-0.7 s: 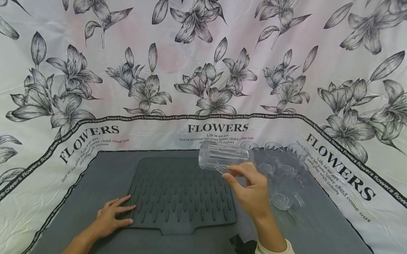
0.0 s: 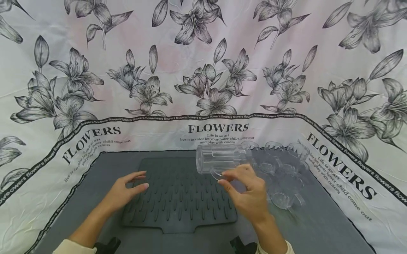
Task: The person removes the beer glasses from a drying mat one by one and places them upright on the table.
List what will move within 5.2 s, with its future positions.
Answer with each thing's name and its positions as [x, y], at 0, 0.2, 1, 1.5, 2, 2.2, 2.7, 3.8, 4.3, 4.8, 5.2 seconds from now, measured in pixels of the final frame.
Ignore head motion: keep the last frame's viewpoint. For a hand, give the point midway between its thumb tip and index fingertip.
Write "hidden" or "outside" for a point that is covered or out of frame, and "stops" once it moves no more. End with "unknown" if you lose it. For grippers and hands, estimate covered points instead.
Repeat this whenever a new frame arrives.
clear beer glass with handle: [223, 160] [221, 161] [214, 168] [208, 169] [206, 164] [207, 160] [206, 159] [220, 160] [263, 154] [299, 151] [313, 155]
left hand: [151, 178] [166, 167] [198, 157] [194, 159] [191, 157] [192, 158] [194, 164] [189, 174] [160, 181] [146, 195] [143, 205]
right hand: [223, 179] [221, 181] [213, 191] [210, 191] [224, 181] [226, 174] [226, 171] [240, 178] [281, 172] [314, 169] [332, 172]

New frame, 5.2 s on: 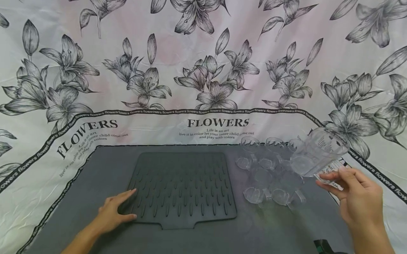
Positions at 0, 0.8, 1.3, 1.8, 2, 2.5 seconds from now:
clear beer glass with handle: [317, 153] [331, 162] [330, 173] [321, 183] [319, 185] hidden
right hand: [337, 171] [350, 176] [346, 185] [336, 193] [334, 195] unknown

